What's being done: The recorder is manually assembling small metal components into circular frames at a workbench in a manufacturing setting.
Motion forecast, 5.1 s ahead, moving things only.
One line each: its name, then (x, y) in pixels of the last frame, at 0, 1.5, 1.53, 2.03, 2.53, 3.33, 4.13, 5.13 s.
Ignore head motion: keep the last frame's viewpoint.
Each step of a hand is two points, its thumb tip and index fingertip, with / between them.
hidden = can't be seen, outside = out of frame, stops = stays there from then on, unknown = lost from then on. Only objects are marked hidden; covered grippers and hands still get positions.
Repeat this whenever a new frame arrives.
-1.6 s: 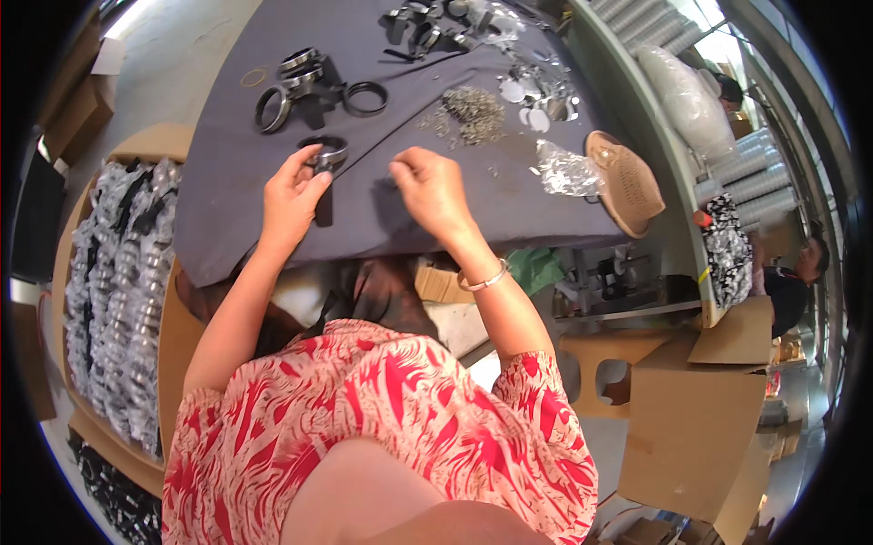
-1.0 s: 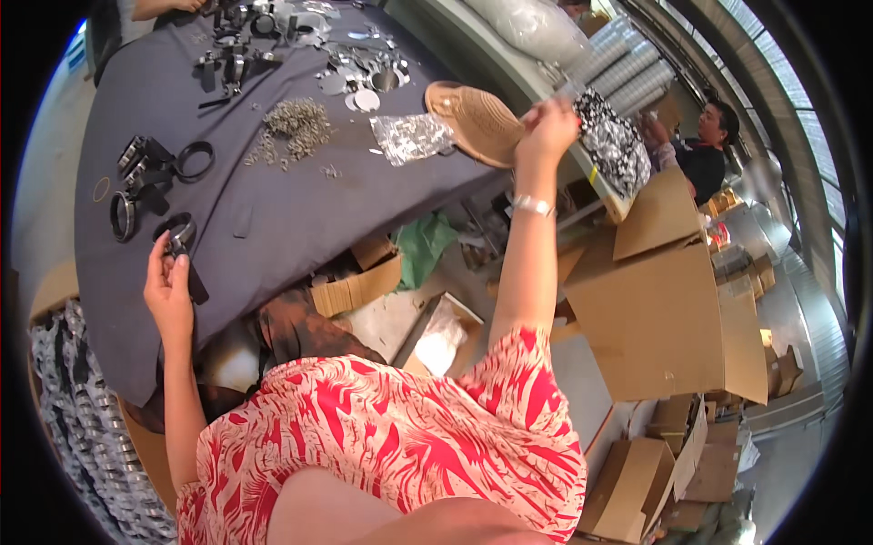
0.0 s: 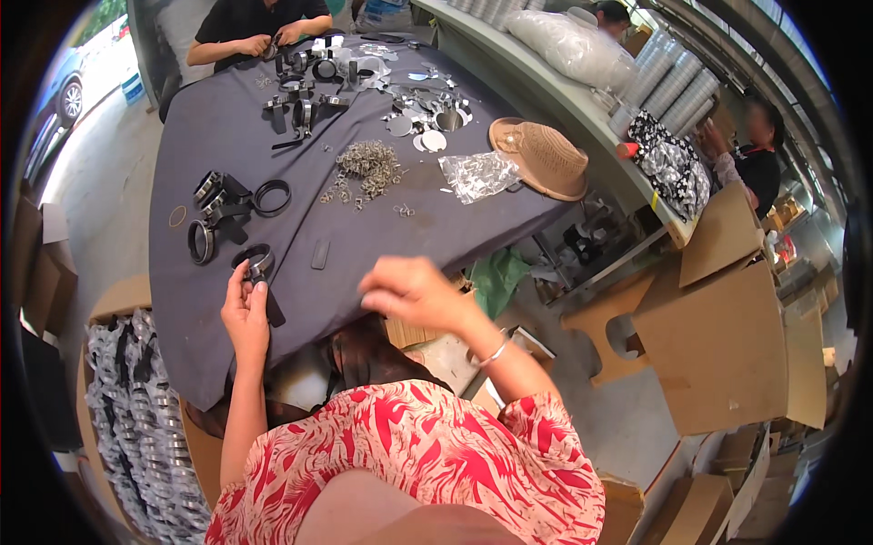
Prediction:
black and steel ring frame with handle: (254, 264) (266, 277) (268, 270) (252, 265) (256, 271) (260, 262) (264, 265) (267, 271)
left hand: (262, 284)/(250, 263) (275, 313)/(259, 292) (278, 306)/(262, 284) (270, 288)/(252, 265) (268, 298)/(253, 273) (274, 282)/(259, 258) (284, 285)/(252, 253) (285, 289)/(252, 252)
right hand: (372, 301)/(372, 289) (786, 308)/(812, 255) (775, 292)/(798, 246) outside (423, 132)/(430, 131) (396, 203)/(396, 194) (273, 263)/(269, 256) (277, 264)/(269, 260)

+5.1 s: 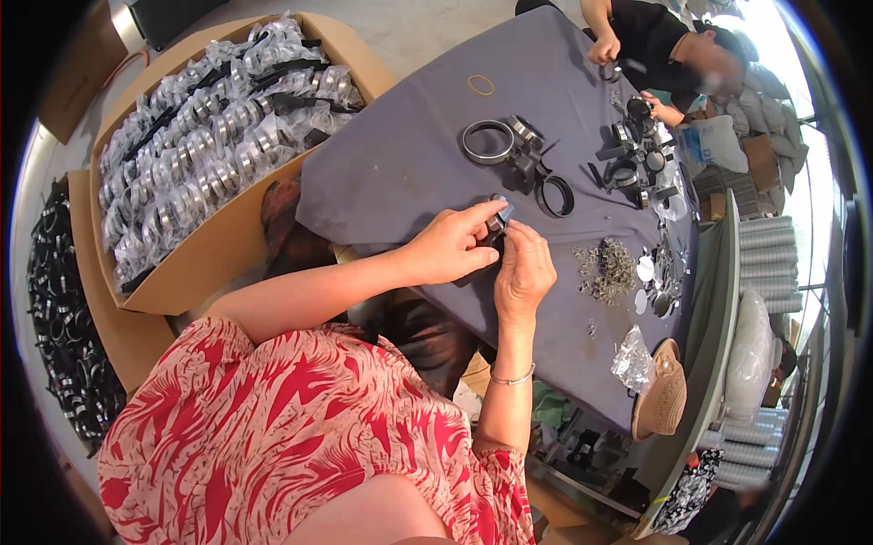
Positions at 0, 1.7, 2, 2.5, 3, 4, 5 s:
small metal spring: hidden (583, 271) (558, 252) (508, 219) (534, 237) (502, 232) (522, 256)
left hand: (488, 256)/(506, 202) (490, 231)/(496, 224) (490, 231)/(497, 223) (493, 233)/(502, 225) (491, 229)/(498, 222) (492, 240)/(503, 230) (490, 233)/(500, 227)
right hand: (507, 236)/(511, 228) (585, 278)/(584, 270) (542, 211)/(538, 210) (525, 201)/(525, 198) (549, 228)/(543, 228) (505, 243)/(510, 237) (547, 262)/(553, 255)

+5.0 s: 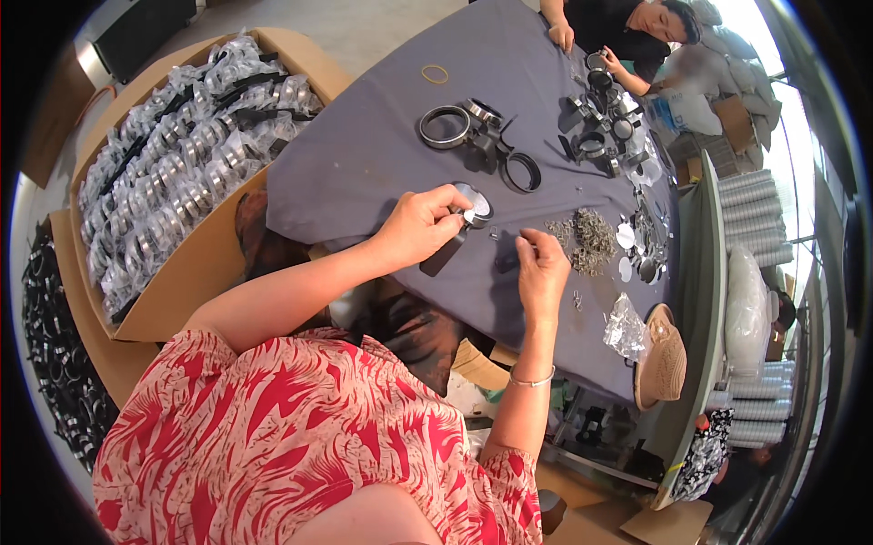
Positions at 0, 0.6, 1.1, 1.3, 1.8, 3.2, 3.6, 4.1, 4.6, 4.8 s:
left hand: (456, 217)/(465, 211) (458, 220)/(466, 213) (461, 223)/(471, 211) (456, 221)/(465, 209) (448, 216)/(457, 209) (480, 220)/(489, 208) (477, 219)/(487, 209) (476, 219)/(485, 208) (455, 213)/(464, 204) (458, 213)/(463, 208)
right hand: (520, 240)/(525, 232) (485, 232)/(489, 230) (476, 227)/(482, 224) (471, 226)/(474, 222) (586, 302)/(586, 301) (623, 297)/(627, 303) (562, 259)/(566, 248) (534, 244)/(535, 240) (493, 231)/(495, 234) (489, 221)/(488, 223)

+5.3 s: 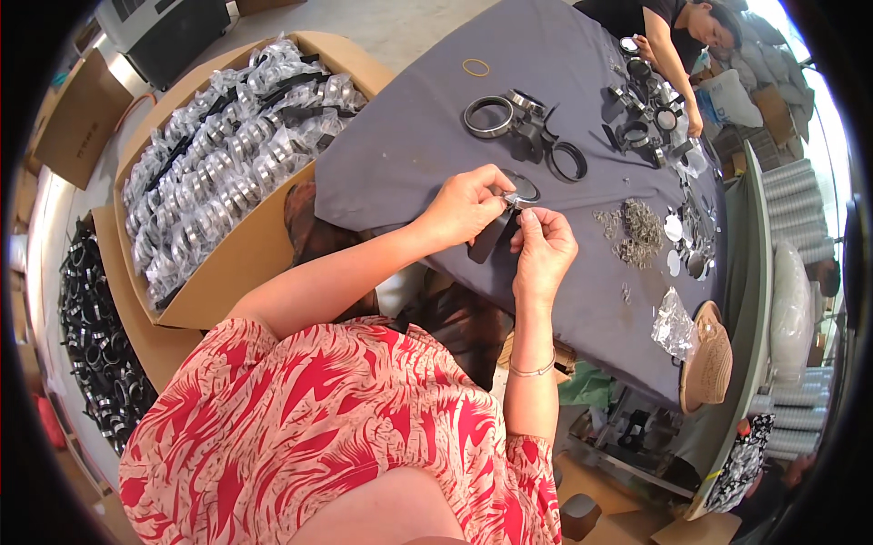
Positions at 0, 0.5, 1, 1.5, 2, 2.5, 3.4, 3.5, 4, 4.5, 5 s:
flat black plastic strip: (559, 253) (559, 253) (559, 253) (559, 253) (559, 253) (559, 253) (514, 203) (516, 204) (523, 204) (532, 217) (501, 212)
left hand: (501, 200)/(507, 195) (502, 199)/(509, 194) (520, 207)/(525, 198) (517, 203)/(528, 196) (513, 204)/(511, 202) (497, 197)/(495, 194) (501, 198)/(498, 201) (508, 202)/(505, 203) (512, 220)/(498, 200) (501, 216)/(497, 192) (503, 206)/(503, 203)
right hand: (528, 209)/(526, 212) (521, 204)/(518, 211) (535, 215)/(544, 210) (527, 210)/(543, 201) (524, 209)/(537, 200) (579, 240)/(591, 230) (520, 213)/(523, 198) (528, 219)/(530, 201) (530, 205)/(530, 196) (533, 224)/(542, 219) (525, 219)/(523, 199)

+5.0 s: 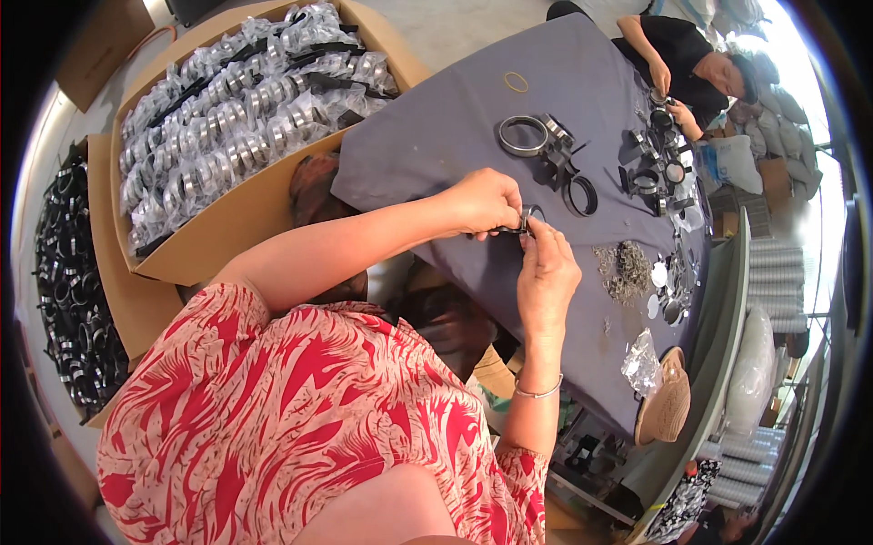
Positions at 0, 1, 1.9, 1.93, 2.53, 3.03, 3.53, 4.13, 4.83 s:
black and steel ring frame with handle: (527, 221) (526, 220) (538, 222) (541, 225) (555, 223) (533, 232) (529, 231) (530, 224) (537, 225)
flat black plastic strip: (516, 230) (524, 230) hidden hidden hidden (538, 274) (539, 274) (520, 240) (538, 246)
left hand: (516, 223)/(515, 220) (515, 221)/(510, 221) (521, 230)/(517, 225) (524, 231)/(520, 226) (538, 237)/(535, 233) (518, 223)/(514, 223) (515, 220)/(510, 219) (518, 222)/(512, 220) (524, 222)/(521, 220)
right hand: (534, 241)/(537, 221) (522, 235)/(530, 222) (531, 234)/(532, 219) (535, 236)/(536, 222) (562, 234)/(562, 224) (535, 278)/(556, 269) (534, 291)/(546, 289) (532, 251)/(536, 241) (546, 237)/(546, 228)

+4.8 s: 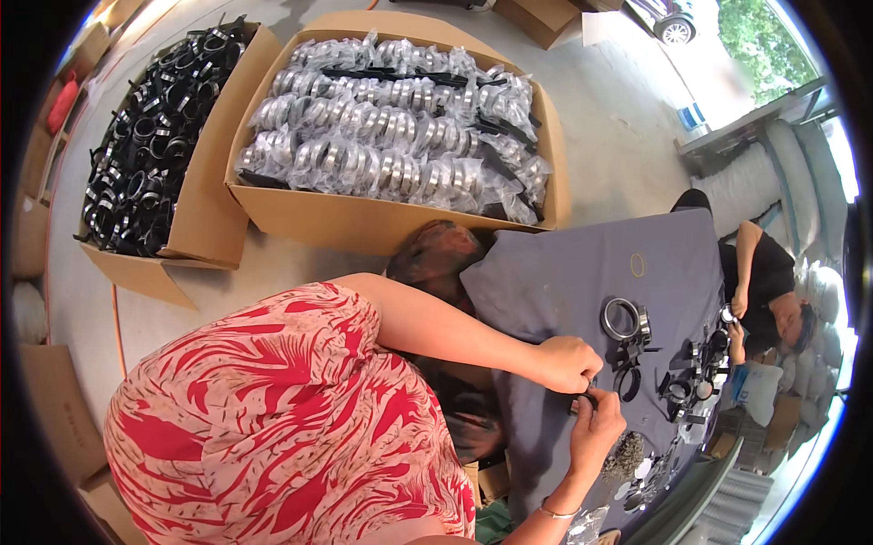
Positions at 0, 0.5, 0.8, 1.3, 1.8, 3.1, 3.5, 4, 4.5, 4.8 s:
flat black plastic strip: (578, 403) (572, 423) (567, 417) (567, 417) (567, 417) (567, 417) (567, 417) (567, 417) (567, 417) hidden
left hand: (578, 379)/(578, 376) (585, 384)/(586, 381) (581, 386)/(582, 383) (577, 387)/(577, 383) (573, 379)/(572, 377) (577, 376)/(578, 372) (566, 394)/(579, 380) (576, 396)/(583, 377) (572, 378)/(573, 377) (566, 388)/(568, 382)
right hand: (587, 399)/(592, 393) (576, 434)/(581, 434) (589, 409)/(600, 397) (584, 396)/(591, 389) (587, 408)/(592, 400) (577, 397)/(589, 389) (583, 400)/(591, 397) (589, 397)/(595, 390) (575, 419)/(586, 418) (569, 397)/(582, 394)

